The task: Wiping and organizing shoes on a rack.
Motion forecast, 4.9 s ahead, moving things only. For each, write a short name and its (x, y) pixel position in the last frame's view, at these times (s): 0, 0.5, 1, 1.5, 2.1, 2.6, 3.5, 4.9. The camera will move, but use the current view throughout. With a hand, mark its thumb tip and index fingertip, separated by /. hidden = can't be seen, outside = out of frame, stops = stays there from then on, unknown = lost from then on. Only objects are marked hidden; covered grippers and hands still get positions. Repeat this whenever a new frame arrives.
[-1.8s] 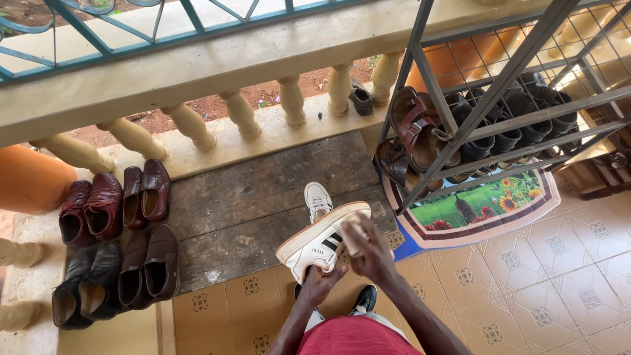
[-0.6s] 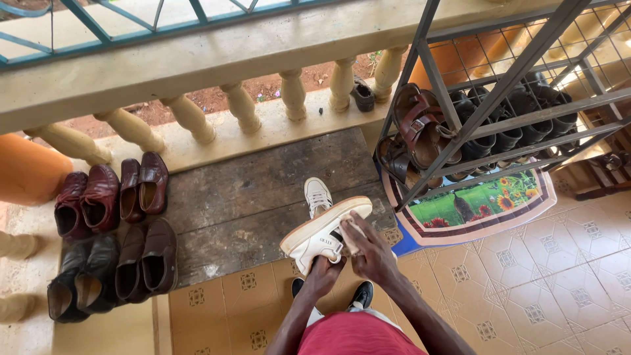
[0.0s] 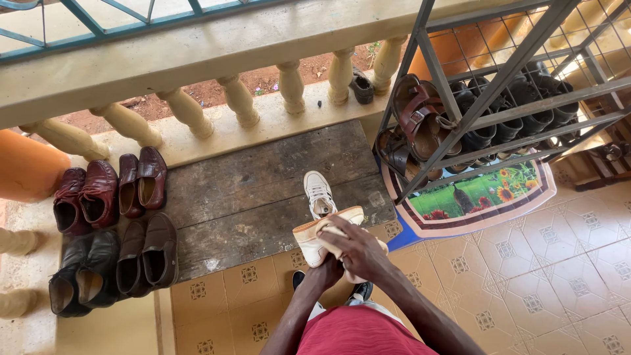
white sneaker with black stripes: (317, 235) (317, 232) (323, 227) (324, 226) (326, 224) (322, 224) (324, 225) (324, 215)
beige wiping cloth: (335, 240) (335, 248) (353, 223) (345, 228) (363, 219) (368, 216) (370, 225) (334, 240)
left hand: (340, 259)/(343, 246) (342, 261)/(344, 247) (348, 254)/(339, 242) (349, 255)/(346, 246) (336, 254)/(330, 231) (331, 251)/(325, 233) (321, 248)/(317, 230) (317, 244)/(321, 225)
right hand: (340, 247)/(320, 234) (342, 259)/(317, 245) (358, 230)/(343, 216) (352, 241)/(334, 221) (357, 231)/(358, 208) (370, 228)/(366, 206) (368, 226)/(369, 206) (329, 255)/(327, 237)

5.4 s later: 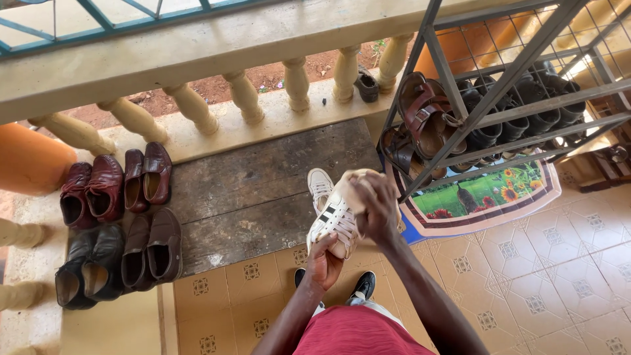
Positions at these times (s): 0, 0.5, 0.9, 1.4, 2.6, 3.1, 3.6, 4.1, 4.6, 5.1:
white sneaker with black stripes: (336, 216) (336, 214) (333, 217) (319, 228) (334, 223) (338, 214) (351, 207) (347, 211) (342, 206) (347, 202)
beige wiping cloth: (357, 189) (365, 197) (376, 191) (352, 203) (381, 201) (369, 201) (382, 190) (374, 196) (369, 205) (376, 200)
left hand: (334, 233)/(337, 219) (325, 238)/(331, 221) (332, 245)/(333, 227) (329, 251)/(327, 242) (338, 249)/(336, 233) (327, 238)/(330, 224) (335, 226)/(348, 216) (327, 229)/(343, 221) (322, 225)/(335, 217) (328, 221)/(340, 213)
right hand: (358, 197)/(356, 180) (361, 203)/(370, 186) (377, 187)/(375, 169) (347, 213)/(341, 190) (373, 203)/(383, 184) (355, 215)/(380, 193) (370, 200)/(393, 178) (366, 206)/(385, 183) (362, 211)/(379, 191) (368, 207)/(387, 187)

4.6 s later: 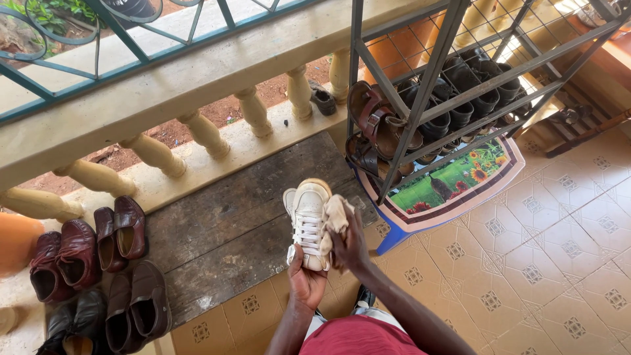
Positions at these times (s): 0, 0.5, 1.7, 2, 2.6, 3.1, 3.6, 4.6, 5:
white sneaker with black stripes: (311, 224) (314, 219) (305, 218) (290, 217) (288, 221) (311, 232) (314, 235) (302, 238) (305, 239)
beige wiping cloth: (335, 218) (340, 212) (326, 208) (329, 242) (329, 242) (333, 223) (344, 213) (350, 222) (353, 218)
left hand: (294, 248)/(307, 236) (299, 242)/(311, 231) (296, 239)/(313, 224) (275, 239)/(291, 223) (276, 243)/(291, 227) (296, 250)/(314, 237) (299, 253)/(310, 244) (307, 253)/(305, 246) (302, 249)/(302, 242)
right hand: (330, 225)/(343, 202) (334, 220)/(347, 197) (321, 223)/(327, 199) (333, 256)/(326, 232) (332, 252)/(328, 231) (326, 228)/(333, 206) (342, 213)/(346, 194) (350, 228)/(342, 206) (352, 221)/(354, 200)

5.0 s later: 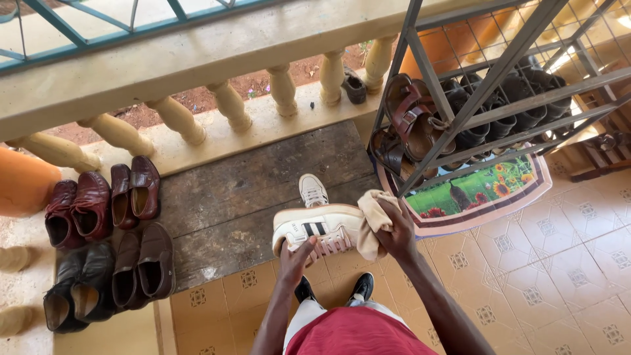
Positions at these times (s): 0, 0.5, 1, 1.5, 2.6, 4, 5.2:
white sneaker with black stripes: (318, 230) (320, 226) (315, 229) (319, 217) (330, 213) (320, 233) (322, 229)
beige wiping cloth: (373, 218) (365, 213) (353, 231) (345, 230) (339, 239) (363, 209) (377, 212)
left hand: (315, 240)/(314, 231) (321, 243)/(320, 234) (320, 246)/(316, 237) (307, 237)/(309, 226) (299, 241)/(330, 226) (357, 276)/(339, 247) (346, 277)/(329, 244)
right hand: (371, 220)/(377, 200) (359, 232)/(366, 202) (359, 244)/(350, 221) (344, 247)/(343, 222) (340, 250)/(336, 227) (365, 221)/(360, 199) (377, 212)/(378, 191)

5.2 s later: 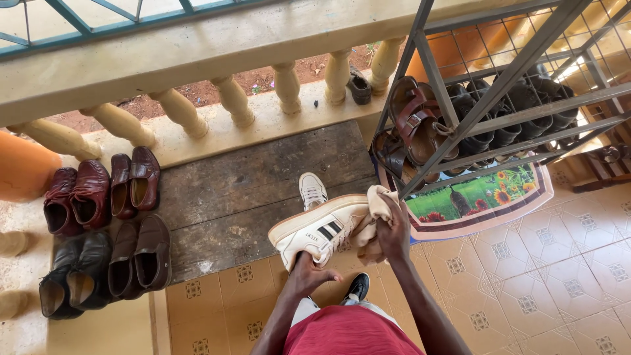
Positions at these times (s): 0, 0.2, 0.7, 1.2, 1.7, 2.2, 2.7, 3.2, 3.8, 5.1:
white sneaker with black stripes: (320, 230) (319, 234) (323, 227) (328, 222) (320, 208) (308, 212) (295, 220) (302, 226) (294, 213) (298, 212)
beige wiping cloth: (377, 215) (369, 216) (376, 218) (355, 222) (341, 241) (332, 236) (334, 239) (358, 231) (343, 250) (342, 245)
left hand: (343, 280)/(326, 245) (346, 277)/(327, 247) (320, 264)/(315, 237) (295, 239)/(325, 227) (291, 225)/(323, 214) (289, 223)/(320, 212) (279, 228)/(308, 212) (291, 232)/(312, 218) (281, 223)/(302, 205) (277, 227)/(300, 205)
right hand: (377, 215)/(379, 194) (371, 222)/(369, 200) (380, 211)/(385, 193) (360, 225)/(361, 205) (341, 245)/(341, 224) (333, 242)/(327, 222) (335, 248)/(333, 226) (366, 215)/(359, 209) (359, 243)/(347, 240) (346, 229)/(343, 222)

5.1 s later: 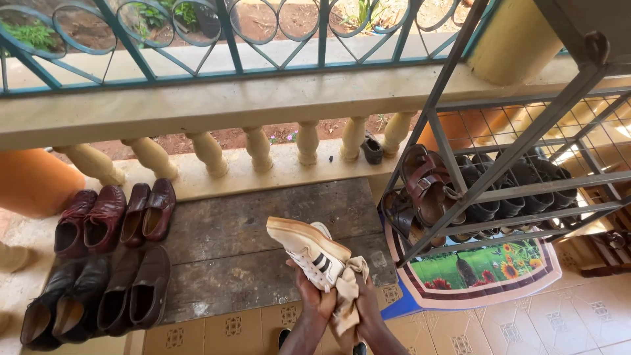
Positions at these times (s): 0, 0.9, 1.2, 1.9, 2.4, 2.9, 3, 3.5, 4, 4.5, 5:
white sneaker with black stripes: (310, 251) (316, 272) (310, 277) (322, 273) (348, 278) (359, 263) (357, 264) (343, 256) (338, 249) (346, 252) (350, 251)
beige wiping cloth: (348, 291) (310, 300) (330, 279) (342, 277) (380, 260) (387, 260) (383, 259) (365, 247) (369, 236) (367, 246) (371, 234)
left hand: (289, 263)/(312, 245) (344, 302)/(336, 284) (342, 309)/(338, 289) (330, 297)/(325, 282) (338, 294)/(340, 283) (351, 282)/(354, 275) (350, 281)/(353, 274) (335, 272)/(340, 267) (334, 264)/(338, 262) (345, 266)/(348, 265) (349, 267)/(353, 264)
right hand: (354, 274)/(350, 267) (321, 305)/(304, 292) (338, 288)/(327, 269) (345, 283)/(343, 265) (382, 258)/(387, 245) (378, 268)/(390, 251) (372, 271)/(387, 249) (361, 260)/(366, 238) (367, 240)/(373, 229) (364, 254)/(371, 240) (371, 261)/(367, 250)

